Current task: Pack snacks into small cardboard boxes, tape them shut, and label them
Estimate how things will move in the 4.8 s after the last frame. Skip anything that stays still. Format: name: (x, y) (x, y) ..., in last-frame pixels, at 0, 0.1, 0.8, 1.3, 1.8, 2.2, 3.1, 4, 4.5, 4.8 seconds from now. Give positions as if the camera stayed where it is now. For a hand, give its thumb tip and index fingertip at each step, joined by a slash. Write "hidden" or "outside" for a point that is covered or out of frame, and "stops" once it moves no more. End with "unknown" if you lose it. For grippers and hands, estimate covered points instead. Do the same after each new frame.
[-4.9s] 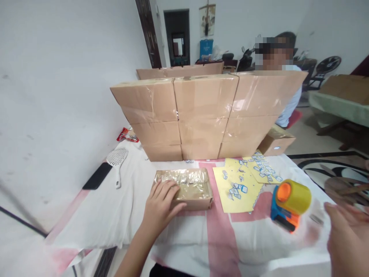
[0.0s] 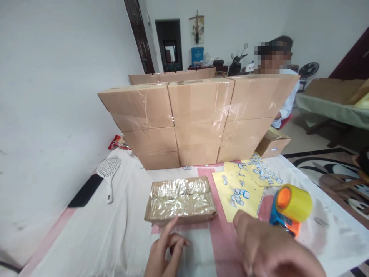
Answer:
strip of clear tape: (238, 236) (243, 236) (192, 194) (173, 196) (173, 195) (169, 193) hidden hidden hidden hidden
small blue-bordered white label: hidden hidden hidden hidden hidden hidden hidden (246, 193) (247, 212) (252, 213)
left hand: (181, 235)/(178, 211) (182, 231)/(174, 207) (188, 218)/(166, 200) (175, 220)/(163, 200) (175, 223)/(175, 212) (173, 222)/(171, 207) (212, 234)/(220, 227) (217, 232)/(224, 230) (244, 209)/(244, 215) (252, 214)/(249, 221)

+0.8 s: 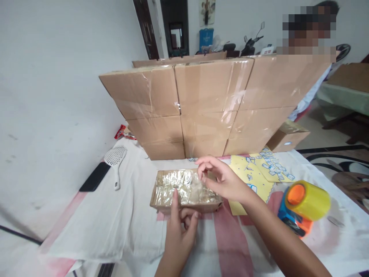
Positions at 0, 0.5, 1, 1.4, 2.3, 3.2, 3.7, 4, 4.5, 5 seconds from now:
strip of clear tape: (199, 189) (179, 188) (178, 187) (174, 186) hidden hidden hidden hidden hidden hidden
small blue-bordered white label: hidden hidden hidden hidden hidden (255, 190) (258, 210) (263, 212) (263, 217) (264, 219)
left hand: (194, 211)/(171, 192) (181, 212)/(168, 192) (180, 215)/(181, 204) (178, 214)/(177, 200) (218, 229)/(227, 223) (223, 227)/(231, 225) (254, 207)/(254, 212) (264, 213)/(259, 219) (264, 214)/(259, 223) (262, 216)/(258, 228)
right hand: (203, 181)/(196, 167) (178, 180)/(172, 171) (180, 177)/(171, 171) (185, 179)/(171, 170) (251, 191)/(251, 185) (256, 189)/(252, 189) (263, 205)/(260, 207) (267, 207)/(267, 209) (271, 222)/(267, 225) (269, 230)/(268, 226)

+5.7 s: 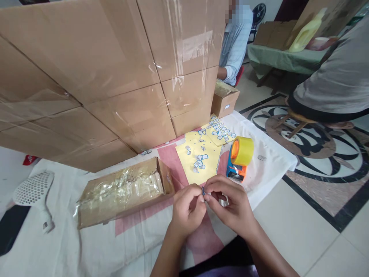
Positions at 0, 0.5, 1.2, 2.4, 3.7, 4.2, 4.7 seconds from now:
small blue-bordered white label: (204, 192) (202, 192) (201, 194) (202, 190) (204, 189) (206, 189) (221, 184)
left hand: (202, 194)/(202, 203) (200, 194)/(202, 201) (198, 193)/(201, 202) (197, 191)/(196, 200) (197, 190)/(195, 199) (198, 190)/(198, 199) (195, 185)/(195, 194)
right hand: (206, 196)/(204, 196) (204, 197)/(203, 198) (204, 194)/(203, 196) (207, 190)/(207, 193) (212, 186)/(213, 193) (215, 185)/(216, 192) (224, 181)/(225, 188)

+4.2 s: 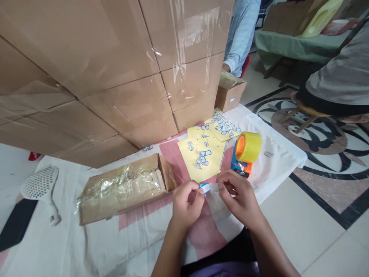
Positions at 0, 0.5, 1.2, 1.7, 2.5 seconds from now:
small blue-bordered white label: (210, 187) (225, 182) (232, 187) (220, 193) (176, 217)
left hand: (201, 188)/(202, 198) (198, 182)/(198, 192) (208, 168)/(203, 168) (203, 195)/(212, 185) (172, 222)/(178, 210)
right hand: (219, 183)/(220, 191) (229, 179)/(230, 187) (237, 183)/(237, 192) (226, 191)/(225, 199) (179, 211)/(180, 222)

